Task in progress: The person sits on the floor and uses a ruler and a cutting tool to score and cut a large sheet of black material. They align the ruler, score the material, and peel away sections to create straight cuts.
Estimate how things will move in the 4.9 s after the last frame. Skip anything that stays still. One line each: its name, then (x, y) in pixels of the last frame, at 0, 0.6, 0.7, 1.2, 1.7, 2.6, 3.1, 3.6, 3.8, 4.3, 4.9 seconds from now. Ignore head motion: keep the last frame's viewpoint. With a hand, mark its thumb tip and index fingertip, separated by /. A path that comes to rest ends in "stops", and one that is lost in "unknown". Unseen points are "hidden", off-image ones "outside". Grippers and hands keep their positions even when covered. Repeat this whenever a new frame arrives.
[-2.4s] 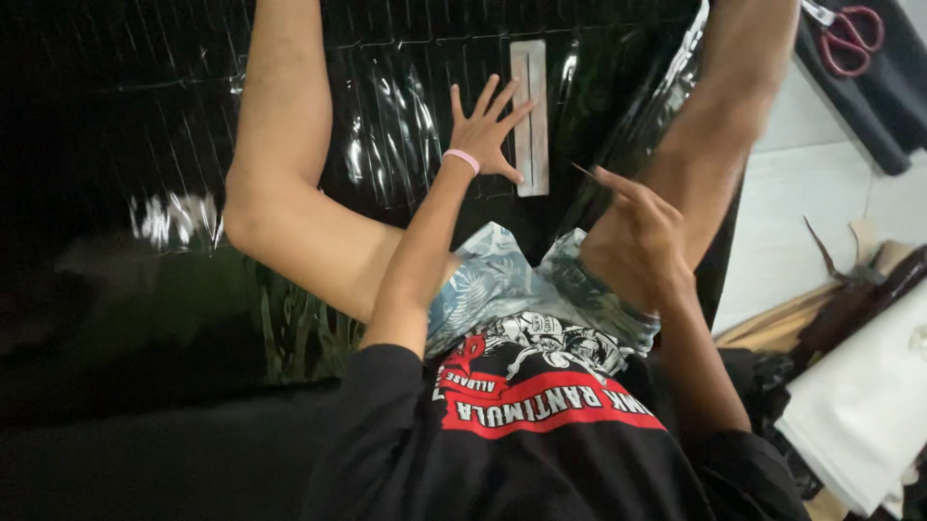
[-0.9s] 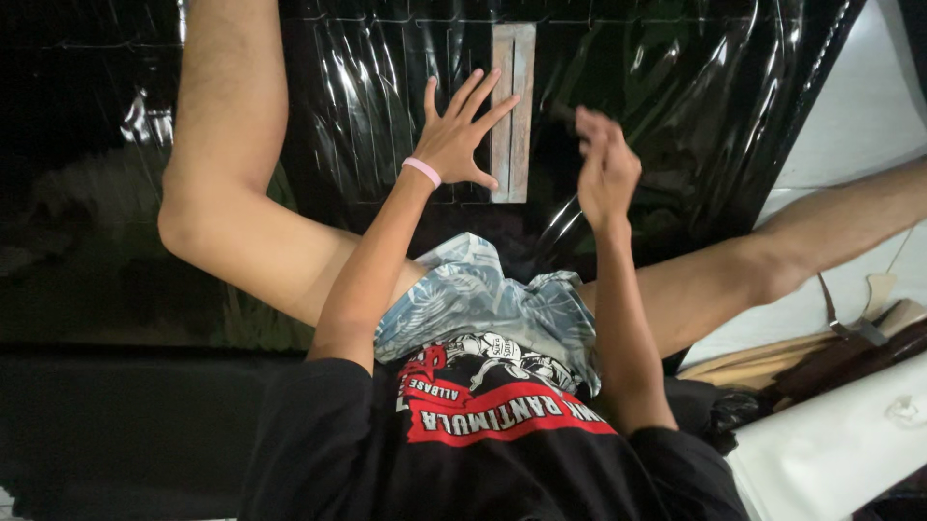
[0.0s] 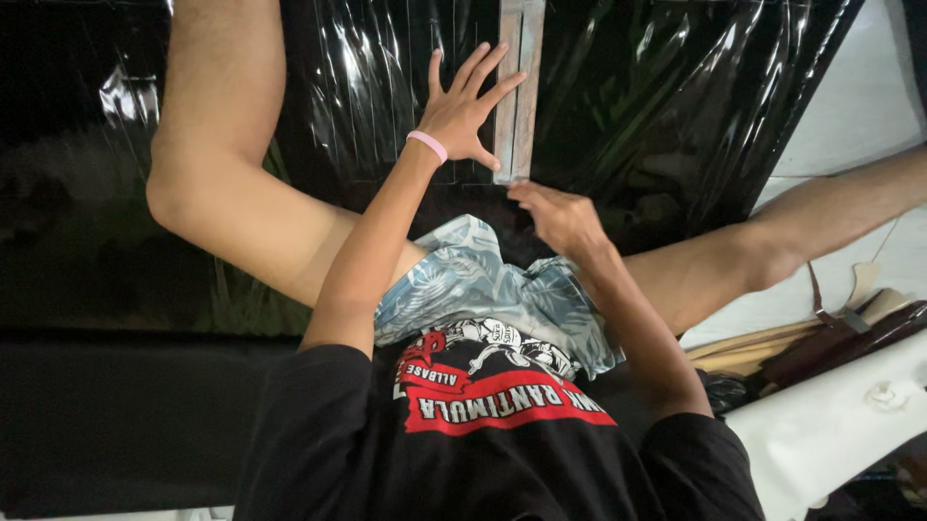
slotted rectangular ruler template: (517, 91) (519, 89) (520, 88) (526, 90) (560, 90) (557, 86) (559, 86) (561, 87) (564, 81) (559, 84) (474, 58)
thin metal scoring tool: (511, 185) (541, 188) (554, 175) (566, 162) (579, 149) (590, 145) (583, 170) (577, 194) (548, 177) (589, 41) hidden
left hand: (493, 175)/(525, 74) (496, 174)/(527, 72) (498, 173)/(527, 69) (503, 172)/(519, 53) (533, 174)/(569, 74) (533, 173)/(566, 71) (533, 173)/(566, 73) (535, 170)/(571, 70) (535, 169)/(570, 68) (536, 170)/(553, 52) (505, 69)/(477, 44)
right hand: (534, 201)/(520, 191) (570, 199)/(544, 186) (578, 182)/(564, 176) (534, 205)/(522, 191) (600, 165)/(588, 148) (611, 154)/(601, 141) (634, 63)/(625, 41) (593, 195)/(581, 181) (571, 196)/(560, 185) (606, 71)/(594, 47) (734, 124)/(739, 123)

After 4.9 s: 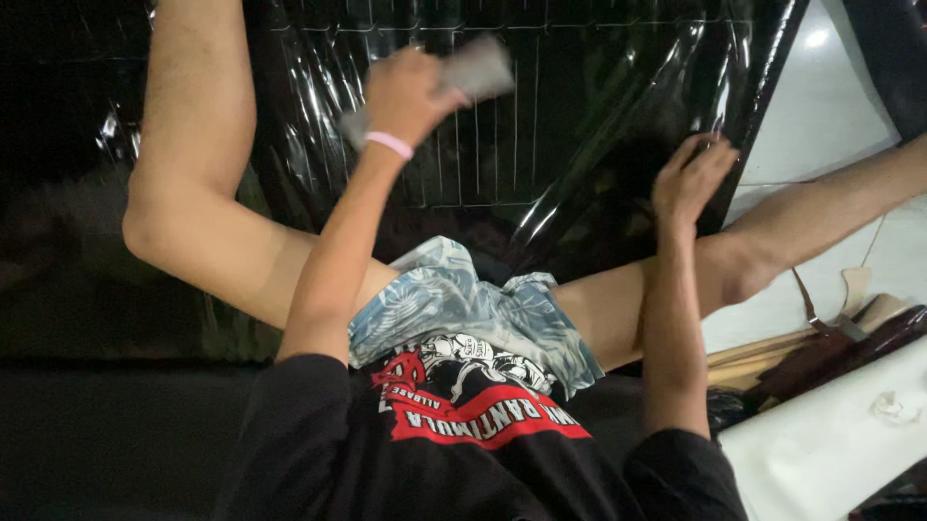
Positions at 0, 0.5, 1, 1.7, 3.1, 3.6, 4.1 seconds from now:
slotted rectangular ruler template: (432, 93) (572, 121) (568, 116) (556, 112) stops
left hand: (462, 101)/(434, 80) (560, 139)/(533, 91) (534, 172)/(538, 81) (531, 175)/(537, 78) (538, 179)/(542, 72) (529, 183)/(566, 77) (536, 182)/(569, 75)
right hand: (692, 139)/(697, 137) (716, 127)/(737, 125) (556, 205)/(582, 138) (557, 203)/(576, 136) (573, 171)/(612, 116) (617, 52)/(604, 39) (588, 206)/(577, 193)

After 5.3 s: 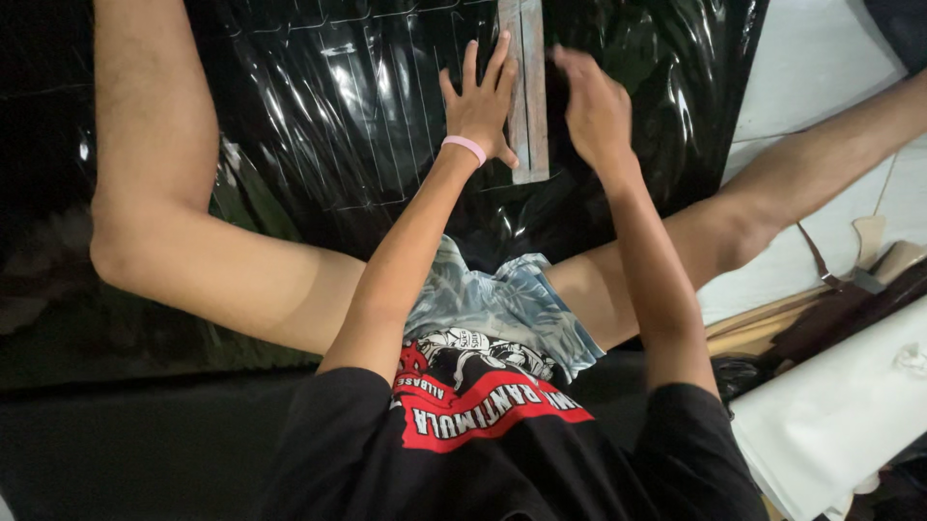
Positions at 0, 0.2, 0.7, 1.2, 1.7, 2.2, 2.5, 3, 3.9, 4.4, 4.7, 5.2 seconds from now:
slotted rectangular ruler template: (526, 90) (524, 90) (560, 87) (557, 87) (556, 86) (552, 95) (550, 92) (550, 87) (593, 79) (588, 76) stops
thin metal scoring tool: hidden hidden (580, 125) (605, 127) (596, 128) (585, 167) (579, 189) (588, 159) (619, 130) (633, 127) (632, 126) (632, 89)
left hand: (514, 168)/(511, 57) (515, 170)/(513, 57) (542, 172)/(565, 68) (545, 172)/(562, 65) (543, 173)/(561, 66) (538, 176)/(556, 76) (539, 172)/(554, 68) (541, 169)/(555, 61) (576, 165)/(605, 65) (573, 160)/(598, 57) stops
right hand: (574, 70)/(558, 52) (553, 122)/(535, 102) (604, 144)/(591, 130) (629, 142)/(619, 128) (619, 140)/(609, 128) (592, 37)/(584, 26) (593, 196)/(583, 185) (616, 171)/(600, 160) (649, 148)/(634, 134) (661, 141)/(646, 129) (659, 137)/(644, 126) (656, 100)/(642, 87)

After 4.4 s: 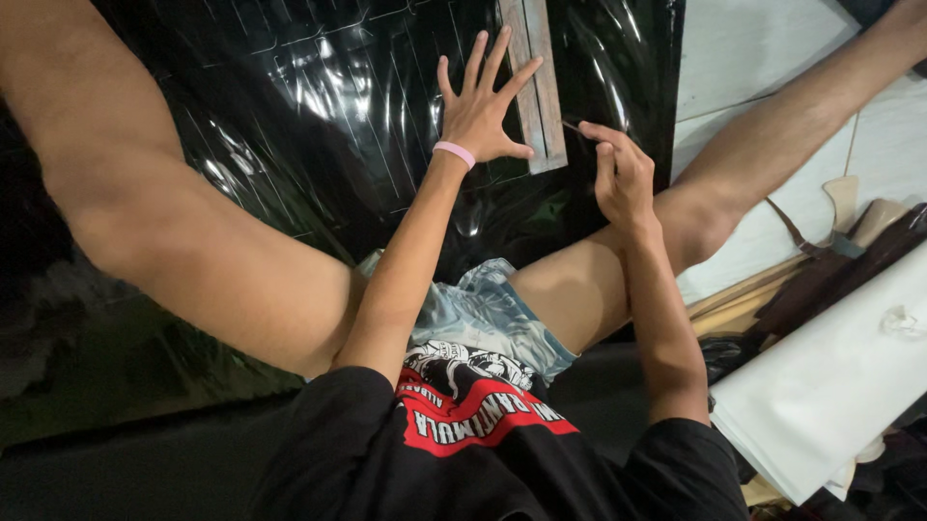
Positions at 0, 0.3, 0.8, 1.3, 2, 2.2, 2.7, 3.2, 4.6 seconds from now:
slotted rectangular ruler template: (533, 80) (533, 77) (528, 78) (533, 79) (532, 76) (531, 78) (546, 74) (574, 68) (570, 64)
thin metal scoring tool: (577, 127) (575, 126) (572, 90) (573, 115) (575, 147) (581, 137) (599, 112) (601, 114) (605, 107)
left hand: (531, 163)/(540, 60) (530, 161)/(538, 57) (528, 159)/(537, 57) (530, 163)/(541, 59) (529, 159)/(538, 52) (528, 158)/(518, 41) (542, 159)/(554, 50) (570, 150)/(582, 44) (568, 142)/(578, 11)
right hand: (605, 138)/(589, 128) (603, 135)/(587, 126) (596, 99)/(581, 86) (566, 56)/(554, 28) (605, 154)/(587, 142) (570, 51)/(554, 29) (627, 124)/(612, 117) (636, 119)/(620, 112) (638, 100)/(619, 98)

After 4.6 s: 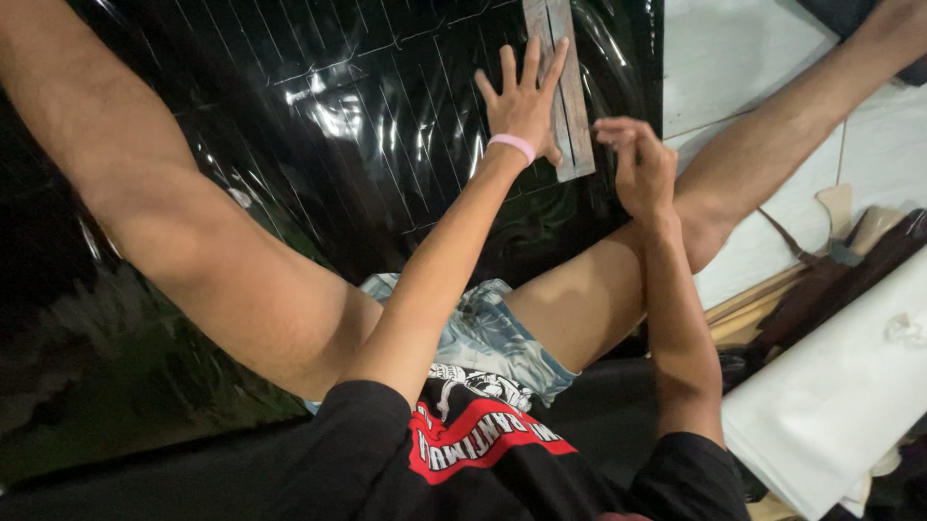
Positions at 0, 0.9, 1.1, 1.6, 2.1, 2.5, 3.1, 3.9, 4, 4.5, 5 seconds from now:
slotted rectangular ruler template: (561, 90) (557, 86) (554, 95) (556, 102) (556, 95) (561, 96) (564, 99) (578, 98) stops
thin metal scoring tool: (595, 132) (602, 79) (604, 67) (588, 132) (574, 189) hidden hidden (634, 137) stops
left hand: (562, 164)/(567, 40) (560, 164)/(562, 39) (552, 167)/(560, 45) (553, 176)/(562, 57) (557, 167)/(563, 47) (561, 170)/(556, 57) (563, 173)/(572, 65) (575, 167)/(586, 63) stops
right hand: (627, 125)/(608, 123) (630, 150)/(614, 136) (624, 81)/(612, 67) (595, 75)/(585, 53) (604, 201)/(585, 189) (623, 101)/(607, 87) (638, 160)/(622, 152) (665, 135)/(646, 130) stops

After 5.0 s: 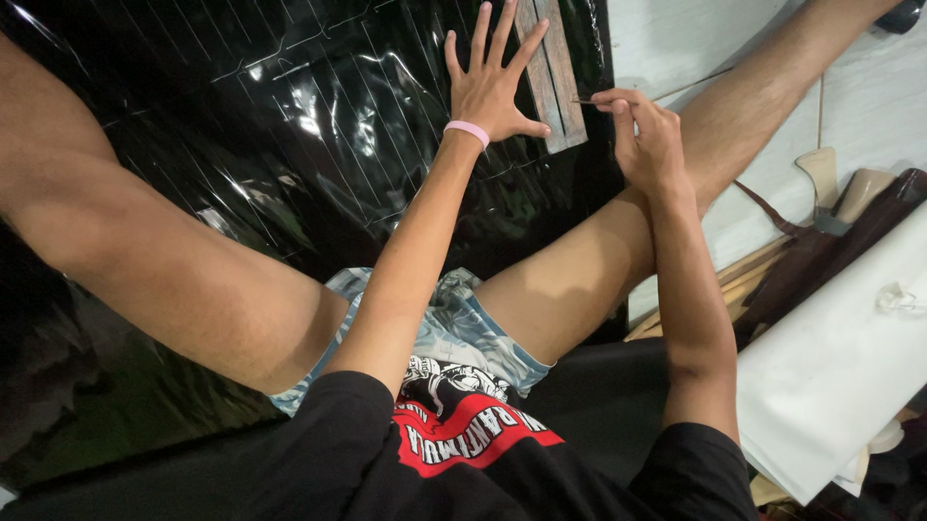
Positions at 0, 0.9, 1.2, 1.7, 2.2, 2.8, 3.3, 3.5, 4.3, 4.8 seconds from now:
slotted rectangular ruler template: (545, 70) (552, 78) (555, 77) (556, 67) (560, 64) (477, 143) (495, 121) stops
thin metal scoring tool: (589, 101) (589, 146) (589, 159) (603, 141) hidden hidden hidden hidden hidden hidden

